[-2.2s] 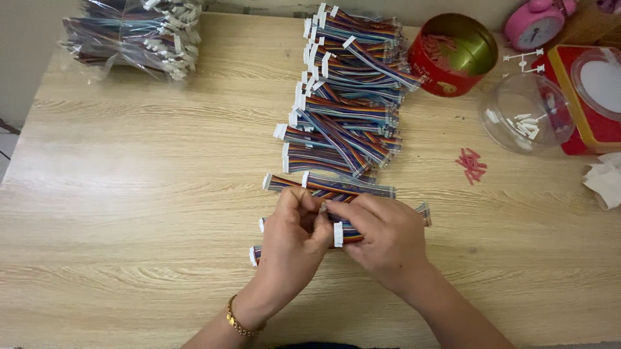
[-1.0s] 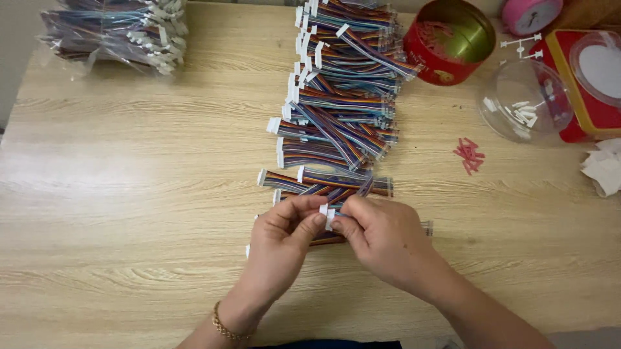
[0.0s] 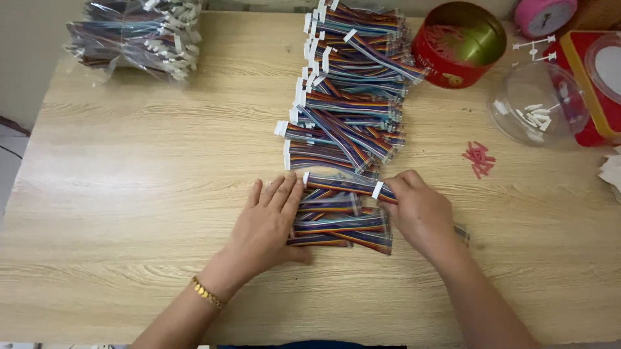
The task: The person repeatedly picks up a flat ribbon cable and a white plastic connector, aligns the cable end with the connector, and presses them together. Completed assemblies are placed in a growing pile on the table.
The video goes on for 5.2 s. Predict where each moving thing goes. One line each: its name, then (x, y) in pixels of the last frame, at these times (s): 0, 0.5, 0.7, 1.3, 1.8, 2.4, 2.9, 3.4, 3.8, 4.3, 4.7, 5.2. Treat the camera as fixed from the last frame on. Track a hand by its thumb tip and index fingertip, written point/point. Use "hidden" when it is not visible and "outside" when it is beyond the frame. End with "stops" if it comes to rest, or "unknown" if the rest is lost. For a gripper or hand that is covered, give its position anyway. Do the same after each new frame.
rainbow ribbon cable with white connector: (420, 211) (390, 215) (397, 211) (395, 235) (405, 233) (400, 239) (415, 233) (422, 246) (454, 151) (452, 101) (439, 228) (432, 245)
small bunch of rainbow ribbon cables: (335, 213) (310, 218) (309, 217) (305, 219) (313, 216) (108, 171) (86, 176) stops
rainbow ribbon cable with white connector: (386, 58) (386, 58) (386, 58) (386, 58) (386, 58) (386, 58) (386, 58) (386, 58) (386, 58) (382, 51) (356, 182) (355, 208)
left hand: (309, 264)/(299, 177) (278, 265)/(233, 174) (268, 239)/(232, 175) (253, 199)/(250, 160) (296, 257)/(295, 188) (120, 177)/(76, 162) (181, 148)/(128, 106) (308, 107)/(306, 101) (300, 109)/(300, 94) (291, 145)/(285, 114) (301, 161)/(311, 153) (305, 202)/(304, 202)
right hand: (388, 206)/(386, 186) (362, 216)/(352, 198) (371, 211)/(351, 188) (370, 209)/(365, 191) (381, 207)/(374, 187) (376, 229)/(365, 204) (385, 227)/(385, 199) (394, 241)/(389, 221) (422, 143)/(419, 125) (412, 86)/(416, 79) (409, 200)/(402, 208) (418, 210)/(410, 212)

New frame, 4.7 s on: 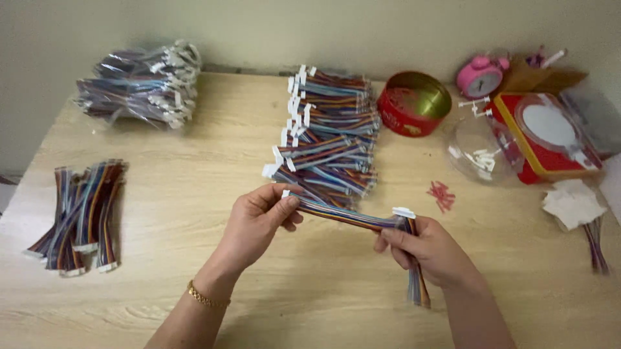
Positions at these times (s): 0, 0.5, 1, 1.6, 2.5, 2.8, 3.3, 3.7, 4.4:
rainbow ribbon cable with white connector: (414, 258) (409, 275) (471, 232) (461, 212) (375, 275) (362, 268) (346, 268) (350, 267) (354, 278)
rainbow ribbon cable with white connector: (342, 215) (340, 239) (319, 234) (329, 242) (335, 237) (351, 235) (349, 246) (341, 249) (350, 250)
small red plastic clip: hidden hidden hidden hidden (342, 236) (318, 250) (307, 243) (308, 251) hidden
left hand: (294, 197)/(302, 191) (296, 235)/(294, 236) (277, 245)/(280, 240) (287, 250)/(290, 245) (300, 246)/(307, 242) (296, 245)/(308, 241) (305, 257)/(302, 235) (307, 260)/(301, 234) (310, 263)/(305, 237)
right hand: (388, 233)/(382, 241) (396, 242)/(389, 244) (447, 210)/(441, 217) (441, 198)/(454, 201) (352, 250)/(342, 238) (330, 254)/(323, 249) (333, 273)/(311, 230) (326, 278)/(311, 247) (331, 287)/(315, 252)

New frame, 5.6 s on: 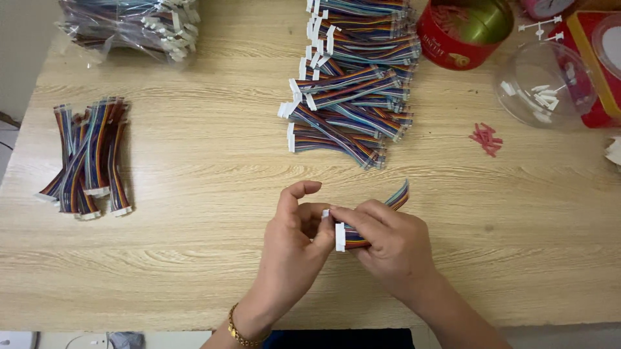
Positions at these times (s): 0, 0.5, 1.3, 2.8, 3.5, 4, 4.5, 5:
rainbow ribbon cable with white connector: (378, 238) (382, 234) (377, 242) (389, 231) (391, 217) (404, 218) (403, 219) (408, 217)
rainbow ribbon cable with white connector: (374, 213) (375, 212) (372, 213) (374, 212) (365, 202) (368, 200) (371, 201) (374, 204)
left hand: (330, 221)/(317, 188) (329, 215)/(322, 191) (328, 215)/(322, 193) (329, 211)/(334, 196) (329, 203)/(342, 201) stops
right hand: (359, 242)/(336, 208) (352, 242)/(339, 206) (350, 239)/(338, 211) (347, 241)/(345, 205) (345, 237)/(347, 189) (353, 217)/(370, 216) (351, 216)/(368, 214) (360, 218)/(373, 216)

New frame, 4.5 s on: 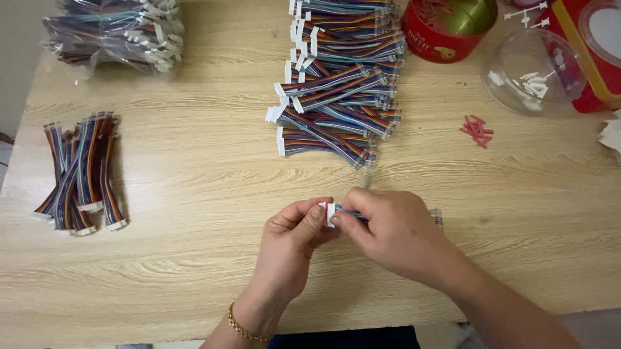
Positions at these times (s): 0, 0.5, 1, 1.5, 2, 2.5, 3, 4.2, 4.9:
rainbow ribbon cable with white connector: (386, 216) (391, 214) (385, 214) (382, 214) (468, 196) (517, 160) (510, 147) (378, 213) (363, 229)
rainbow ribbon cable with white connector: (354, 201) (357, 203) (354, 205) (356, 204) (321, 224) (321, 224) (321, 224) (321, 224) hidden
rainbow ribbon cable with white connector: (318, 135) (318, 135) (318, 135) (318, 135) (318, 135) (305, 140) (301, 161) (353, 193) (363, 197)
left hand: (316, 207)/(328, 203) (314, 204)/(327, 200) (320, 211)/(331, 208) (320, 211)/(329, 206) (262, 157)/(254, 144) (266, 132)/(262, 115) (259, 185)/(249, 166) (303, 204)/(306, 190) (304, 207)/(307, 192)
right hand: (336, 216)/(352, 214) (345, 218)/(358, 216) (341, 221)/(350, 216) (338, 218)/(356, 217) (430, 192)/(433, 188) (485, 147)/(493, 148) (476, 140)/(482, 134) (361, 216)/(335, 193) (335, 231)/(312, 224)

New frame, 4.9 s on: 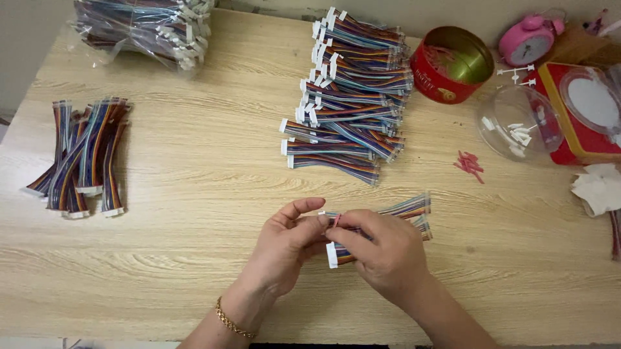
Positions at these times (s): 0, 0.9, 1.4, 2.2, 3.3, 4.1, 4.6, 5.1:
rainbow ribbon cable with white connector: (378, 242) (383, 244) (381, 242) (385, 243) (390, 247) (384, 245) (388, 242) (390, 237)
left hand: (320, 216)/(321, 202) (327, 227)/(324, 205) (336, 228)/(337, 207) (326, 225)/(327, 202) (332, 235)/(320, 208) (333, 229)/(323, 212) (332, 233)/(325, 216) (320, 222)/(317, 197)
right hand: (349, 242)/(331, 232) (352, 244)/(341, 217) (351, 239)/(341, 214) (350, 247)/(340, 220) (350, 253)/(338, 225) (351, 252)/(337, 223) (344, 250)/(334, 221) (356, 244)/(340, 212)

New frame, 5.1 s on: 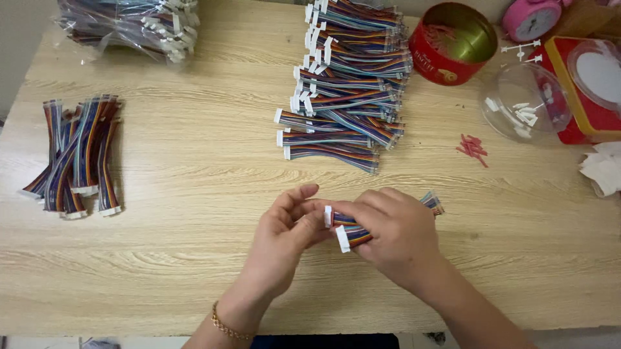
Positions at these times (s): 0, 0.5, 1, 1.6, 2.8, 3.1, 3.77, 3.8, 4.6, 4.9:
rainbow ribbon cable with white connector: (388, 227) (384, 225) (402, 221) (394, 213) (388, 217) (389, 219) (400, 228) stops
small red plastic clip: (333, 218) (332, 220) (322, 209) (324, 211) (331, 219) (334, 219) (327, 208) (327, 208) (338, 220) (338, 216)
left hand: (317, 213)/(313, 189) (322, 210)/(333, 209) (311, 203)/(323, 202) (310, 205)/(324, 203) (321, 212)/(331, 209) (323, 211)/(333, 210) (325, 214)/(330, 204) (326, 214)/(331, 203) (332, 228)/(339, 213) (329, 221)/(338, 208)
right hand: (354, 235)/(335, 204) (336, 236)/(330, 207) (356, 249)/(367, 188) (348, 232)/(351, 206) (348, 239)/(328, 204) (354, 239)/(333, 204) (356, 245)/(369, 223) (359, 239)/(371, 230) (348, 228)/(364, 232) (349, 226)/(363, 226)

